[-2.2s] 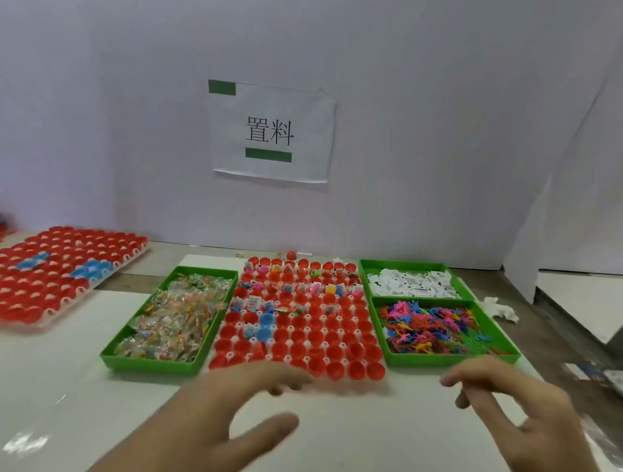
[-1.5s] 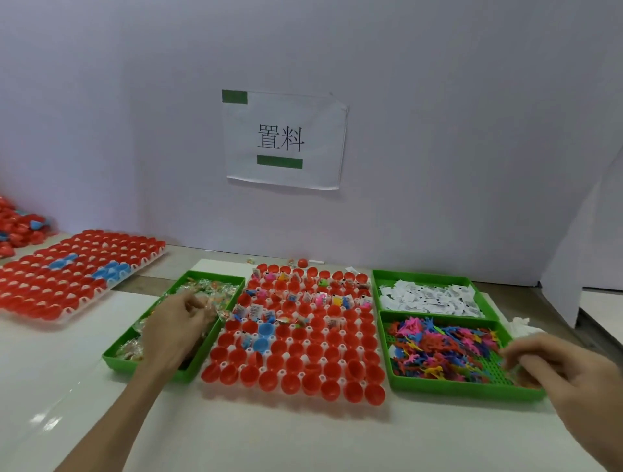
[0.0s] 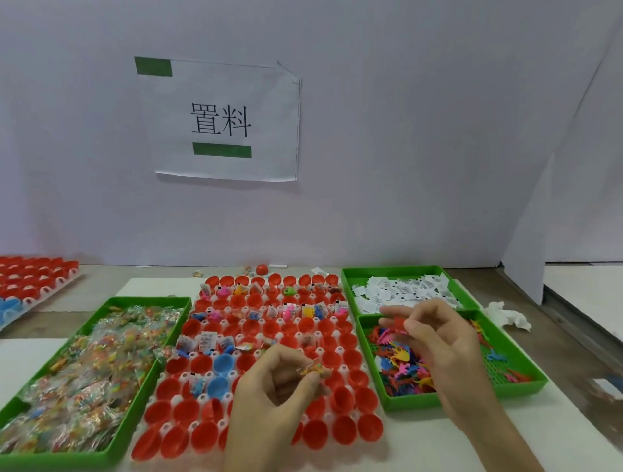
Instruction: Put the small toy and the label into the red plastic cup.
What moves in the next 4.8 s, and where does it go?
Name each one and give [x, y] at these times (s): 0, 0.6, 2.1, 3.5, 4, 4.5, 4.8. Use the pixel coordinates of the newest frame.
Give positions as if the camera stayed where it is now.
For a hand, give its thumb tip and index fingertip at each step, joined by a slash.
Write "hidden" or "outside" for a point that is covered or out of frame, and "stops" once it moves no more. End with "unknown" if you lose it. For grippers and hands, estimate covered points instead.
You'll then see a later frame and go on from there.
white printed label: hidden hidden [327, 364] [317, 363] [323, 363] [328, 363] [303, 349]
small red toy: hidden hidden hidden [323, 369] [319, 368] [321, 367] [298, 354]
left hand: [316, 378]/[309, 373] [323, 373]/[336, 371] [325, 376]/[329, 356] [314, 373]/[320, 353] unknown
right hand: [401, 321]/[403, 324] [389, 305]/[386, 308] [318, 378]/[323, 373] [318, 376]/[325, 361] [319, 375]/[323, 364] [324, 371]/[325, 356] [295, 358]/[296, 342]

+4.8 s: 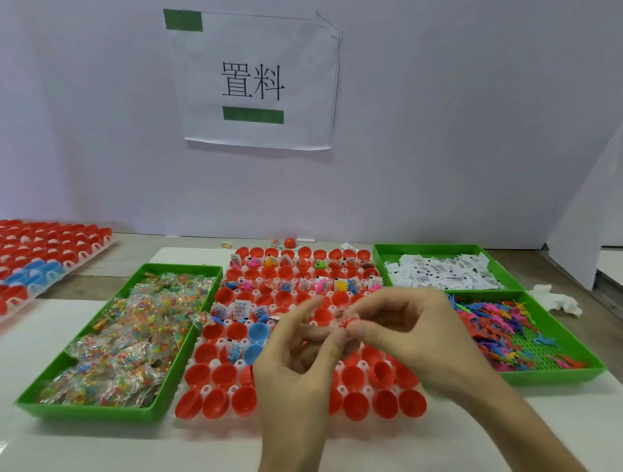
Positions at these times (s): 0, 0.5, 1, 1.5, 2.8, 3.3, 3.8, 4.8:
clear candy packet: hidden hidden hidden hidden [186, 308] [175, 315] [196, 309] hidden
white printed label: hidden hidden hidden hidden hidden [432, 271] [401, 305] [373, 362]
left hand: [347, 332]/[331, 292] [310, 335]/[309, 318] [308, 336]/[307, 319] [305, 336]/[309, 320] [206, 314]/[199, 306] [202, 313]/[199, 313] [231, 293]/[226, 290] [369, 370]/[377, 347]
right hand: [343, 328]/[344, 312] [314, 298]/[316, 298] [313, 304]/[315, 304] [312, 309]/[311, 299] [413, 286]/[418, 277] [422, 272]/[427, 271] [405, 313]/[408, 308] [422, 306]/[426, 313]

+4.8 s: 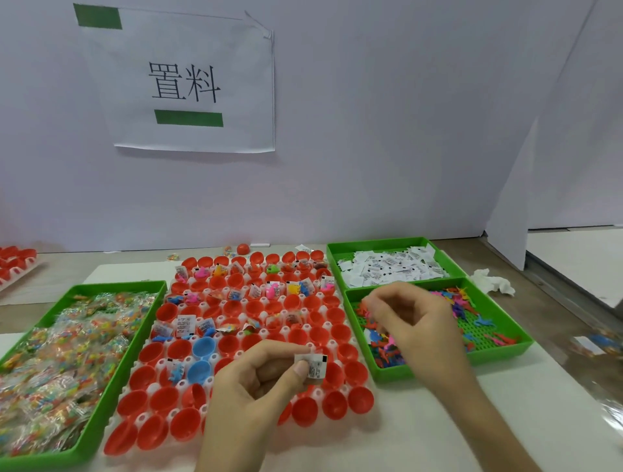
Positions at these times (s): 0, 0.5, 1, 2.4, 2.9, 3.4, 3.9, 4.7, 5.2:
white printed label: [311, 366] [319, 373] [314, 372] [296, 360] [301, 364] [305, 368] [299, 355] [307, 364] [301, 353]
small red toy: hidden hidden [418, 312] [297, 363] [297, 362] [297, 360] [292, 352] [304, 384] [295, 364]
left hand: [308, 375]/[315, 351] [314, 380]/[321, 372] [312, 379]/[318, 364] [302, 371]/[307, 358] unknown
right hand: [362, 303]/[365, 310] [426, 323]/[414, 315] [431, 313]/[417, 308] [300, 347]/[300, 340] unknown

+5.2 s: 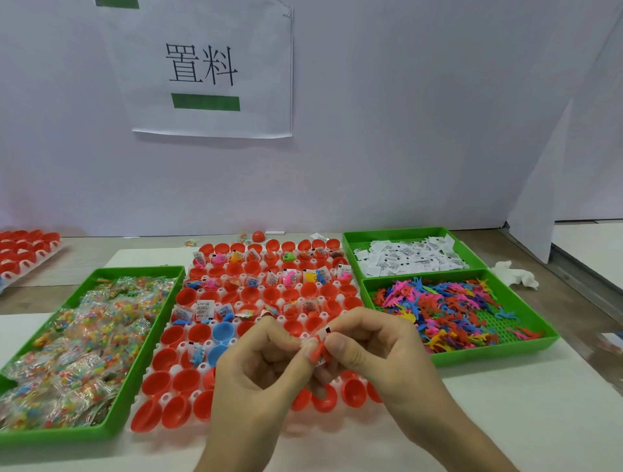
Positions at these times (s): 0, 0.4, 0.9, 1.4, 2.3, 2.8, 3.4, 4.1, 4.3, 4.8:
white printed label: [319, 341] [322, 339] [346, 285] [339, 291] [330, 300] [333, 305] stops
small red toy: [319, 351] [326, 350] [348, 291] hidden hidden hidden hidden hidden hidden hidden
clear candy packet: hidden hidden hidden hidden hidden hidden [101, 324] [317, 314] [325, 321] [354, 336]
white printed label: hidden hidden hidden hidden hidden hidden [403, 249] [358, 316] [347, 326] [365, 343]
left hand: [320, 352]/[301, 364] [328, 361]/[310, 360] [311, 334]/[307, 333] [297, 343]/[304, 339] [271, 328]/[278, 321] [150, 319]/[157, 302] [96, 332]/[102, 316] [310, 313]/[322, 280] [322, 323]/[341, 302] [371, 347]/[362, 314]
right hand: [318, 336]/[318, 337] [331, 342]/[330, 337] [350, 285]/[350, 280] [320, 296]/[325, 296] [323, 304]/[325, 293] [398, 269]/[397, 260] [400, 249]/[400, 253] [346, 334]/[354, 311] [336, 345]/[342, 303] [344, 363]/[337, 309]

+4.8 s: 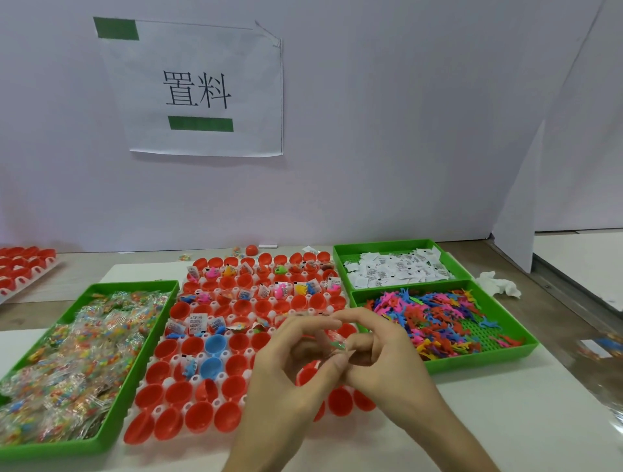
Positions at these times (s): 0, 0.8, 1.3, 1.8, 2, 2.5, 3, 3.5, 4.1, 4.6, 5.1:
white printed label: [349, 352] [328, 346] [332, 347] [327, 347] [332, 349] [322, 342] [316, 340] [327, 332] [335, 351] [333, 338] [357, 301]
small red toy: hidden hidden hidden hidden [406, 320] [381, 308] [321, 338] [327, 331] [334, 341] [330, 340] [353, 305]
left hand: [353, 356]/[345, 324] [329, 344]/[325, 324] [336, 347]/[337, 326] [327, 344]/[333, 339] [335, 350]/[337, 352] [322, 338]/[326, 345] [320, 345]/[326, 342] [331, 347]/[331, 331] [334, 346]/[334, 338] [329, 347]/[332, 333] [318, 334]/[317, 323]
right hand: [329, 372]/[322, 320] [330, 334]/[320, 330] [331, 337]/[332, 342] [405, 302]/[402, 298] [406, 328]/[402, 322] [377, 317]/[370, 298] [322, 348]/[324, 333] [324, 345]/[334, 330] [335, 340]/[334, 341] [333, 346]/[330, 326] [358, 300]/[355, 298]

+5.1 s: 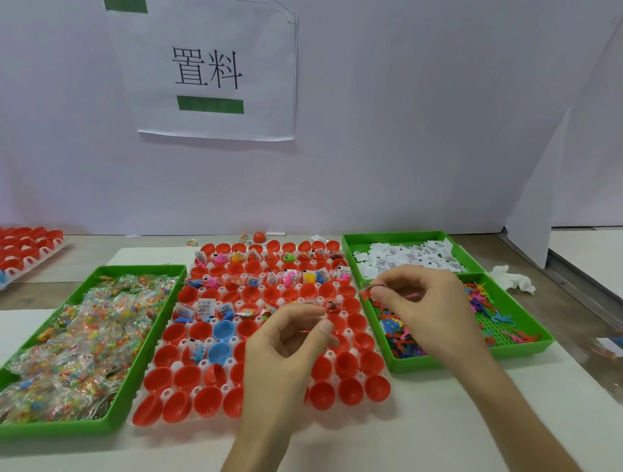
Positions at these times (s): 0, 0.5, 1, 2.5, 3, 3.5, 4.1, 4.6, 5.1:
white printed label: [368, 291] [357, 296] [349, 299] stops
clear candy packet: hidden hidden hidden [94, 280] [306, 315] hidden hidden hidden hidden
white printed label: hidden hidden hidden [402, 244] [349, 302] [334, 345] [342, 345] [357, 353] [347, 345]
left hand: [331, 322]/[331, 311] [294, 310]/[301, 309] [295, 311]/[300, 312] [88, 293]/[85, 300] [289, 316]/[313, 300] [332, 346]/[336, 317] [340, 353]/[348, 322] [341, 361]/[366, 357] [339, 352]/[358, 347]
right hand: [371, 289]/[369, 287] [346, 297]/[344, 296] [342, 300]/[342, 294] [411, 237]/[406, 241] [359, 296]/[353, 291] [339, 329]/[335, 321] [368, 306]/[362, 308] [422, 305]/[422, 304] [430, 301]/[438, 305]

